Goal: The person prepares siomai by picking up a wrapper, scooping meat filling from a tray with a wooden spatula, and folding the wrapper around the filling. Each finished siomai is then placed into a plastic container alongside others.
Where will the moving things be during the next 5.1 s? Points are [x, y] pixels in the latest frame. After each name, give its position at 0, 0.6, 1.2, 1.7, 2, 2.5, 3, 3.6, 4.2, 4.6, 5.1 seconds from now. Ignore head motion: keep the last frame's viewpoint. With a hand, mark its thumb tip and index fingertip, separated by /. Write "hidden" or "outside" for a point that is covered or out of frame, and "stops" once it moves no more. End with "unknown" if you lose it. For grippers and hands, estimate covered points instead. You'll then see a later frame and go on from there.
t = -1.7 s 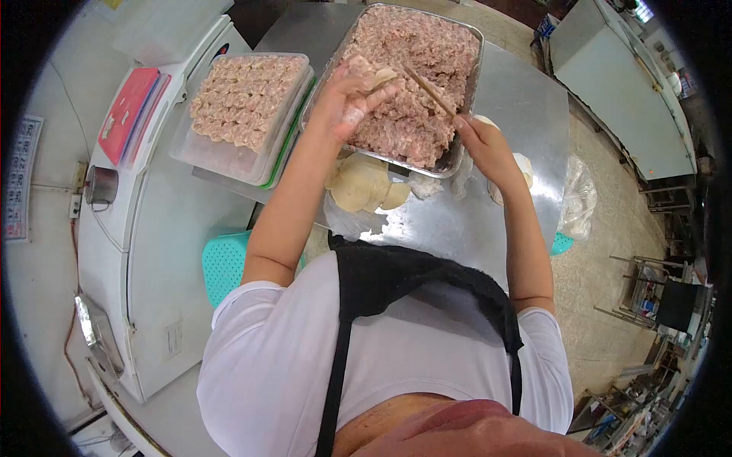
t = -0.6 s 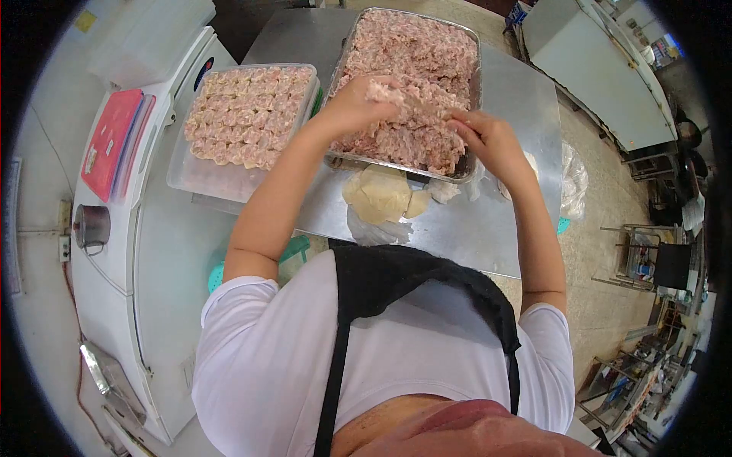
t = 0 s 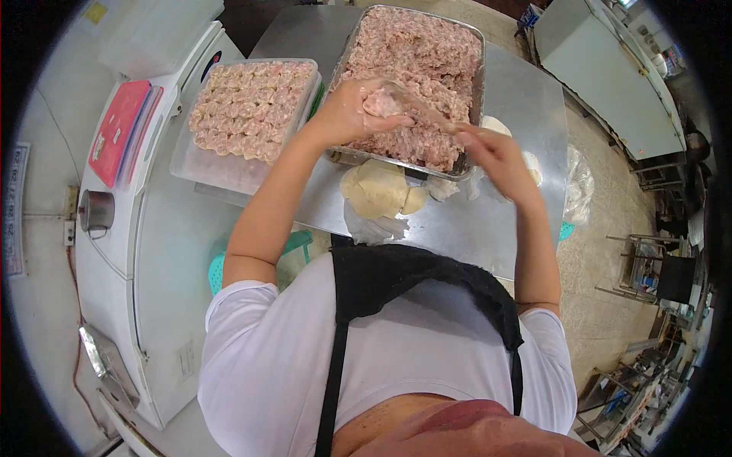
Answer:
wooden spatula: [426, 112] [458, 127] [394, 121] [356, 159] [396, 179] [397, 185] [402, 176] [450, 144] [423, 146] [405, 147] [423, 73]
meat-filled siomai: [381, 103] [395, 117] [334, 122] [186, 150] [183, 138] [186, 137] [198, 138] [194, 138] stops
torn yellow wrapper: hidden hidden hidden hidden hidden hidden hidden hidden hidden [360, 172] [356, 150]
round yellow wrapper: hidden hidden hidden hidden hidden hidden hidden hidden hidden [360, 174] [358, 150]
left hand: [406, 122]/[401, 88] [416, 137]/[412, 115] [354, 146]/[354, 113] [194, 160]/[190, 141] [184, 144]/[174, 125] [181, 141]/[177, 126] [198, 144]/[192, 120] [231, 145]/[222, 116] [381, 196]/[383, 183] [338, 147]/[355, 150] [342, 133]/[352, 129]
right hand: [461, 136]/[455, 131] [489, 144]/[485, 139] [440, 143]/[441, 125] [359, 172]/[367, 162] [400, 206]/[396, 203] [395, 210]/[395, 205] [401, 206]/[400, 199] [452, 150]/[459, 150] [422, 137]/[428, 139] [415, 147]/[424, 154] [437, 96]/[435, 108]

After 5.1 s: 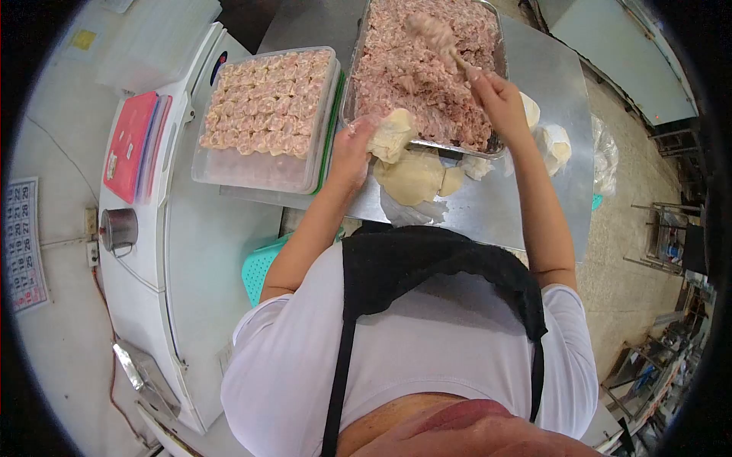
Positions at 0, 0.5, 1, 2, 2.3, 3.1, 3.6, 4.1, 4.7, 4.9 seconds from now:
wooden spatula: [451, 51] [436, 87] [470, 83] [520, 86] [545, 90] [490, 92] [415, 151] [414, 160] [478, 167] [489, 167]
torn yellow wrapper: [391, 135] [426, 130] [456, 137] [439, 137] [477, 178] [475, 183] [475, 183] [483, 182] [489, 181] [495, 182]
round yellow wrapper: [392, 135] [427, 131] [458, 137] [478, 129] [513, 125] [465, 110] [350, 129] [343, 123] [454, 177] [445, 172]
left hand: [375, 119]/[383, 114] [419, 119]/[426, 110] [447, 130]/[447, 116] [425, 123]/[425, 115] [477, 180]/[481, 169] [452, 127]/[454, 124] [329, 121]/[334, 112] [312, 113]/[325, 104] [451, 187]/[447, 174] [441, 172]/[435, 164]
right hand: [469, 74]/[466, 86] [437, 110]/[435, 124] [469, 109]/[467, 121] [496, 122]/[504, 128] [518, 117]/[534, 119] [469, 121]/[469, 128] [412, 171]/[422, 177] [425, 180]/[430, 164] [502, 178]/[498, 169] [508, 181]/[506, 172]

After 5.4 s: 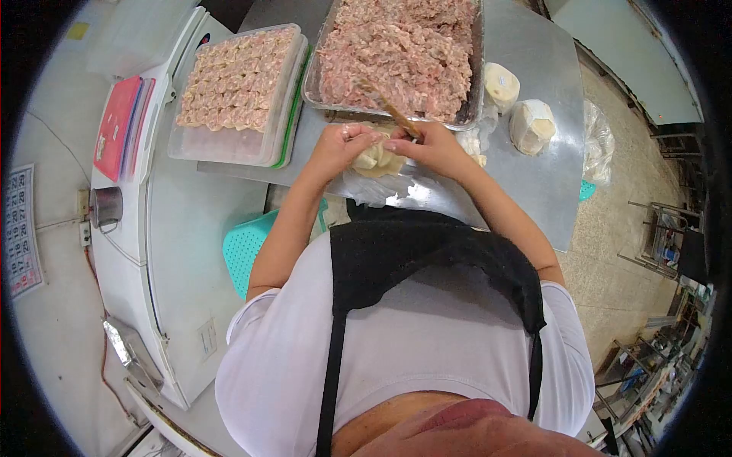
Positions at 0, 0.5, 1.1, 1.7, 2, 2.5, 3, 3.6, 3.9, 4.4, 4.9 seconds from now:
wooden spatula: [396, 114] [358, 109] [402, 93] [393, 91] hidden hidden hidden [372, 64] [388, 72] [430, 70] [472, 60]
round yellow wrapper: [375, 154] [333, 132] [358, 134] [363, 136] [339, 114] [332, 144] [275, 143] [310, 92] [364, 53] [381, 65] [418, 52]
left hand: [375, 134]/[376, 138] [317, 118]/[324, 115] [361, 145]/[366, 136] [360, 148]/[366, 138] [330, 125]/[340, 105] [334, 138]/[348, 124] [265, 147]/[285, 125] [290, 80]/[309, 65] [310, 38]/[342, 29] [340, 31]/[375, 30] [436, 62]/outside
right hand: [391, 147]/[398, 142] [347, 130]/[358, 136] [424, 116]/[425, 112] [410, 94]/[412, 93] [411, 89]/[429, 92] [365, 103]/[379, 106] [342, 62]/[347, 64] [375, 72]/[389, 95] [401, 77]/[411, 90] [465, 92]/[458, 71] [503, 77]/[491, 77]

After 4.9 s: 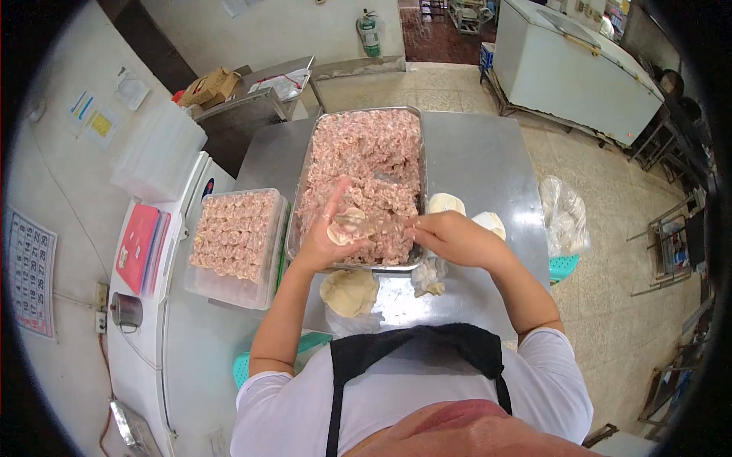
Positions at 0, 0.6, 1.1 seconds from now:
wooden spatula: [387, 223] [371, 227] [397, 213]
left hand: [363, 229]/[339, 174] [360, 242]/[361, 220] [349, 241]/[339, 205]
right hand: [411, 230]/[408, 228] [399, 235]/[393, 225] [423, 218]/[421, 208]

